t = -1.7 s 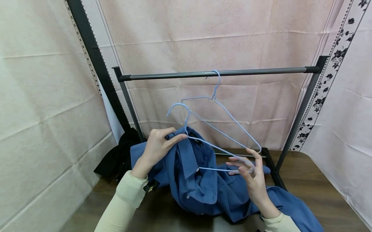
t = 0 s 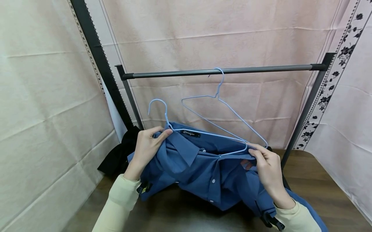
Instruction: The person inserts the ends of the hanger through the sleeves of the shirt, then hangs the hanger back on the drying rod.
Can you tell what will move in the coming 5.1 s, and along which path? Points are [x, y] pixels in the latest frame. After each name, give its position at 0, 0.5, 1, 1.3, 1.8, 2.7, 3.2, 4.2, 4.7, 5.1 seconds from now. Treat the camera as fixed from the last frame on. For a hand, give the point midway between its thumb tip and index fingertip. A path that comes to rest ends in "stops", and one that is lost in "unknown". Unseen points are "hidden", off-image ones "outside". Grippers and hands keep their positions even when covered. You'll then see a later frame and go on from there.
blue button-up shirt: [206, 172] [207, 171] [205, 180] [205, 180] [207, 184] [211, 188] [215, 187] [211, 163] [208, 156] [213, 155]
light blue wire hanger: [173, 130] [178, 136] [175, 134] [175, 135] [187, 142] [217, 142] [234, 141] [214, 103] [209, 96] [218, 96]
left hand: [168, 135] [172, 143] [170, 139] [171, 140] [183, 145] [184, 146] [155, 147] [158, 131] [165, 135] [171, 141]
right hand: [247, 146] [254, 139] [230, 173] [231, 167] [226, 159] [245, 155] [261, 160] [255, 143] [243, 129] [251, 126]

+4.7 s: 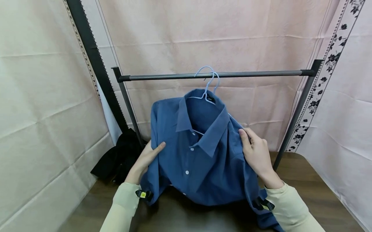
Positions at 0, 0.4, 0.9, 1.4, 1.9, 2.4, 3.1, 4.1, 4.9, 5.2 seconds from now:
blue button-up shirt: [203, 158] [209, 156] [226, 151] [220, 153] [220, 157] [219, 156] [226, 154] stops
light blue wire hanger: [205, 99] [213, 99] [241, 94] [226, 96] [225, 101] stops
light blue wire hanger: [216, 86] [216, 86] [243, 81] [231, 96] stops
black button-up shirt: [117, 160] [117, 160] [117, 160] [117, 160] [117, 160] [117, 160] [117, 160] [128, 161] [132, 182] [150, 186]
left hand: [162, 137] [167, 143] [183, 134] [179, 136] [184, 142] [158, 138] [119, 140] [120, 157] [124, 173] [144, 171]
right hand: [238, 131] [245, 128] [272, 127] [258, 128] [256, 132] [257, 131] [199, 137] [180, 158] [180, 166] [186, 167]

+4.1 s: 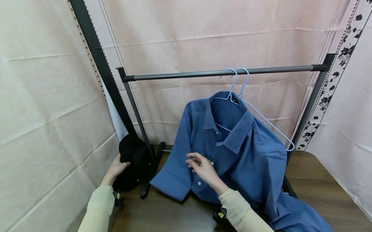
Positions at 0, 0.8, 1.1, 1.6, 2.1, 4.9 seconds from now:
black button-up shirt: [135, 163] [139, 186] [157, 191] [192, 193] [203, 193] [223, 199]
left hand: [126, 157] [131, 173] [150, 171] [186, 170] [200, 177] [151, 147]
right hand: [186, 158] [186, 166] [192, 167] [211, 165] [216, 165] unknown

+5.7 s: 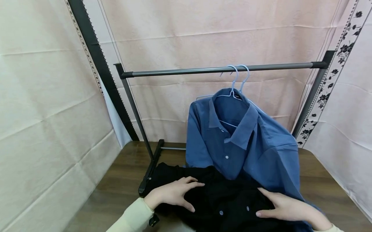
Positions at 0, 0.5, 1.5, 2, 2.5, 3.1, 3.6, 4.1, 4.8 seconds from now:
black button-up shirt: [221, 198] [216, 200] [208, 195] [221, 198] [217, 197] [215, 142] [216, 135] [208, 132] [188, 194]
left hand: [198, 195] [193, 189] [177, 169] [208, 198] [199, 179] [175, 102] [168, 85] [162, 77] [162, 159]
right hand: [255, 198] [243, 197] [233, 186] [249, 179] [244, 183] [264, 105] [266, 81] [245, 87] [197, 191]

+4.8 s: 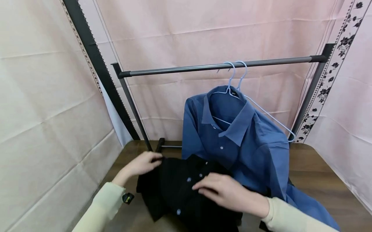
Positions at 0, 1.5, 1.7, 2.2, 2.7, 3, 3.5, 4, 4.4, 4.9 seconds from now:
black button-up shirt: [189, 192] [195, 193] [195, 194] [194, 194] [196, 193] [196, 188] [194, 185] [194, 185] [194, 183] [194, 182]
left hand: [161, 158] [193, 154] [192, 154] [189, 157] [187, 155] [186, 151] [176, 144] [176, 146] [175, 143] [170, 143]
right hand: [196, 189] [228, 167] [226, 167] [220, 165] [221, 161] [222, 155] [225, 150] [230, 150] [220, 149] [227, 147]

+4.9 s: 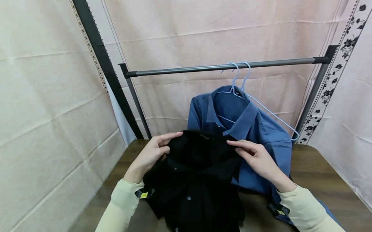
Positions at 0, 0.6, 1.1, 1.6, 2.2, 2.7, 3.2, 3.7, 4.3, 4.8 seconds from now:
light blue wire hanger: [244, 93] [244, 93] [244, 93] [244, 93] [245, 93] [254, 90] [282, 84] [318, 85] [328, 87] hidden
left hand: [175, 141] [174, 146] [184, 147] [185, 147] [185, 148] [184, 150] [185, 150] [186, 150] [185, 147] [183, 146]
right hand: [231, 145] [235, 150] [247, 147] [284, 116] [277, 123] [283, 119] [316, 119] [365, 130] outside unknown

